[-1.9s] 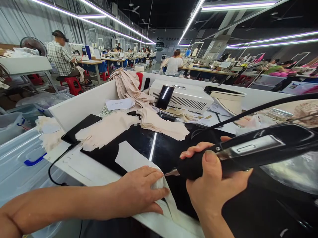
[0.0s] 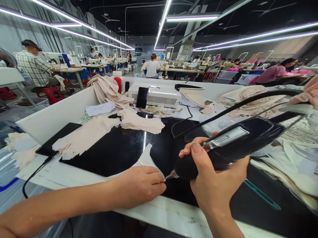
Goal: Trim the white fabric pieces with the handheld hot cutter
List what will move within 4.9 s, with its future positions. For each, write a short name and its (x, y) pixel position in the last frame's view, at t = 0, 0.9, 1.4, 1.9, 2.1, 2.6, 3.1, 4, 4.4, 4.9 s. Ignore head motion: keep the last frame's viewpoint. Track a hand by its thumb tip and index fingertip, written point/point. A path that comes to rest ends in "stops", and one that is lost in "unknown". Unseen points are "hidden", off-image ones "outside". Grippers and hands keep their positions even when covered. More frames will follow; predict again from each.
black handheld hot cutter: (229, 144) (231, 145) (230, 144) (229, 142) (228, 141) (220, 138) (212, 133) (221, 142) (220, 143) (214, 136)
white fabric piece: (145, 165) (144, 163) (146, 162) (147, 162) (147, 163) (147, 164) (147, 163) (146, 174) stops
left hand: (157, 186)/(159, 189) (159, 185)/(160, 181) (162, 187)/(160, 181) (157, 186)/(160, 180) (156, 187)/(161, 181) (155, 187)/(161, 181) (156, 187)/(161, 181) (153, 186)/(153, 180) stops

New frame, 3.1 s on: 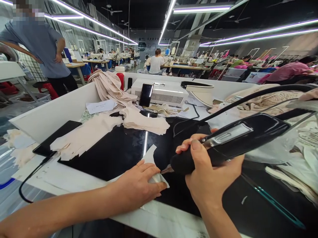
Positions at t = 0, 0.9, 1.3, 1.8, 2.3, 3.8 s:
black handheld hot cutter: (230, 141) (243, 152) (242, 154) (233, 145) (224, 138) (236, 149)
white fabric piece: (149, 165) (149, 178) (149, 178) (149, 176) (150, 176) (139, 196)
left hand: (159, 192)/(164, 186) (156, 192)/(156, 184) (156, 193)/(157, 184) (156, 194)/(157, 184) (155, 191)/(157, 183) (141, 165)/(154, 172)
right hand: (186, 133)/(208, 134) (190, 143)/(217, 144) (189, 143)/(219, 144) (185, 137)/(211, 138) (181, 133)/(206, 133) (186, 139)/(210, 140)

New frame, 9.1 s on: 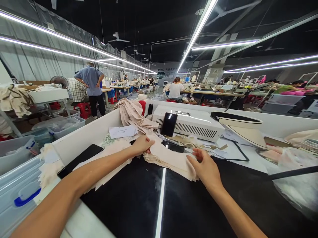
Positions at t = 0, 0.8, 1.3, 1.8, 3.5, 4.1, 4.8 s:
white fabric piece: (110, 157) (110, 157) (110, 157) (109, 165) hidden outside outside
left hand: (157, 142)/(153, 140) (161, 154)/(163, 148) (134, 139)/(134, 140) (124, 146)/(122, 143) (185, 228)/(149, 208) (177, 211)/(154, 206) outside
right hand: (187, 154)/(190, 150) (174, 160)/(172, 156) (168, 173)/(166, 162) (163, 190)/(158, 179) outside/(154, 231) outside outside

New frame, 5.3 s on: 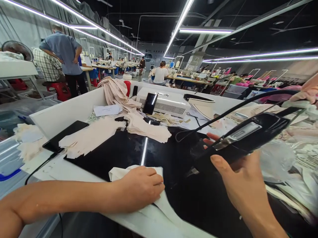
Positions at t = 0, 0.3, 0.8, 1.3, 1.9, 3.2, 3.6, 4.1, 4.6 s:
black handheld hot cutter: (241, 139) (215, 128) (188, 130) (186, 130) (184, 130) (185, 129) (185, 125) (186, 123) (215, 137)
white fabric piece: (147, 185) (147, 187) (145, 195) (144, 195) (143, 196) (141, 196) (140, 195) (137, 192) (144, 177)
left hand: (160, 190)/(154, 190) (161, 187)/(157, 189) (164, 193)/(162, 194) (165, 193)/(163, 193) (164, 194)/(165, 187) (165, 191)/(163, 184) (163, 190)/(161, 184) (160, 188)/(161, 182) (150, 166)/(151, 165)
right hand: (202, 147)/(219, 139) (192, 130)/(218, 137) (185, 134)/(205, 129) (185, 136)/(202, 130) (185, 136)/(201, 131) (184, 136)/(201, 132) (183, 135)/(197, 134) (179, 136)/(190, 138) (202, 142)/(220, 137)

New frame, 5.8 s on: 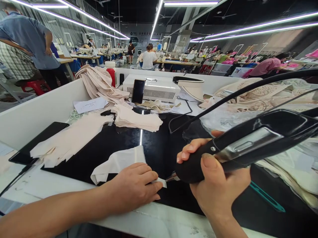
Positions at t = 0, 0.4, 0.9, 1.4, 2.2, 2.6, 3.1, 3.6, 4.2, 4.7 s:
black handheld hot cutter: (243, 147) (254, 152) (258, 158) (248, 163) (219, 141) (224, 144) (230, 151) (230, 154) (235, 155) (235, 157)
right hand: (198, 145)/(212, 135) (204, 151)/(218, 137) (204, 151)/(222, 139) (204, 152)/(224, 141) (185, 138)/(202, 128) (189, 139)/(207, 129) (194, 142)/(216, 132) (193, 147)/(211, 135) (198, 149)/(214, 136) (198, 147)/(217, 135)

